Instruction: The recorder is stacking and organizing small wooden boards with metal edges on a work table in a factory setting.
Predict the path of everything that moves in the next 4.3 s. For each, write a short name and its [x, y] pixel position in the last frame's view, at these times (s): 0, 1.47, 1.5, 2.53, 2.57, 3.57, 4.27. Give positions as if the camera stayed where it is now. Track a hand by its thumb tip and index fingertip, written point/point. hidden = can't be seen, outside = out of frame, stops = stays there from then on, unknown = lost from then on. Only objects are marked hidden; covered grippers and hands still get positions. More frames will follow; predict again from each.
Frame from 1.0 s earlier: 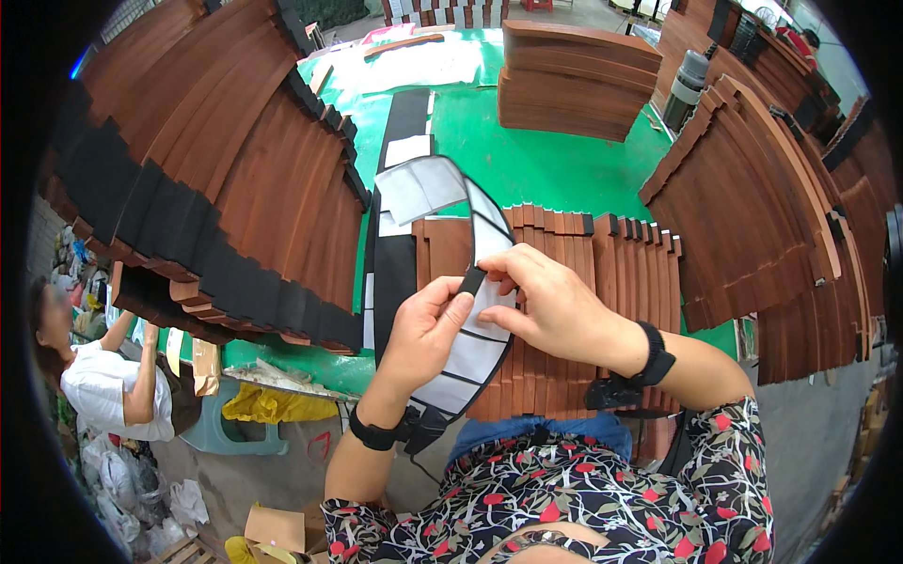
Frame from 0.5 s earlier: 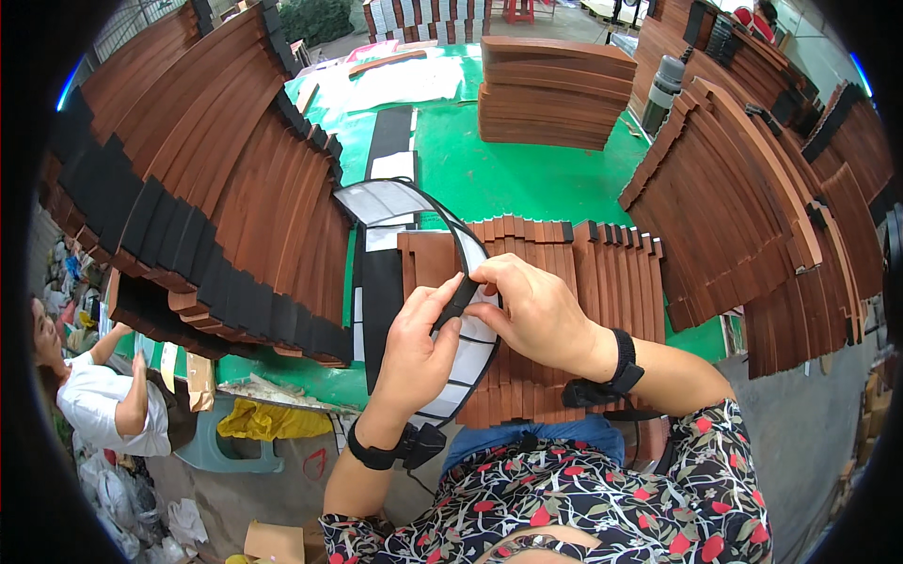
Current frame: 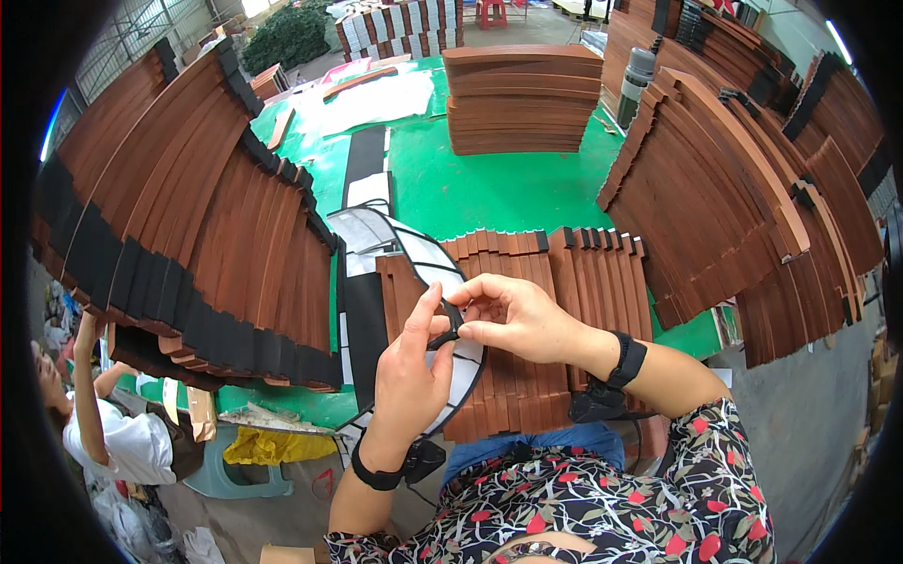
white backing strip with black grid: [440, 282] [416, 274] stops
small black adhesive pad: [450, 316] [548, 232] [548, 233] [536, 244] [536, 244] [543, 236] hidden
left hand: [448, 344]/[435, 283] [550, 396]/[551, 337] [550, 397]/[551, 338] [547, 403]/[544, 340] [547, 404]/[544, 340] [551, 398]/[550, 336] [525, 366]/[530, 308]
right hand: [466, 325]/[453, 302] [550, 240]/[550, 221] [550, 243]/[549, 223] [546, 252]/[540, 231] [545, 254]/[539, 232] [547, 249]/[544, 244] [694, 303]/[720, 225]

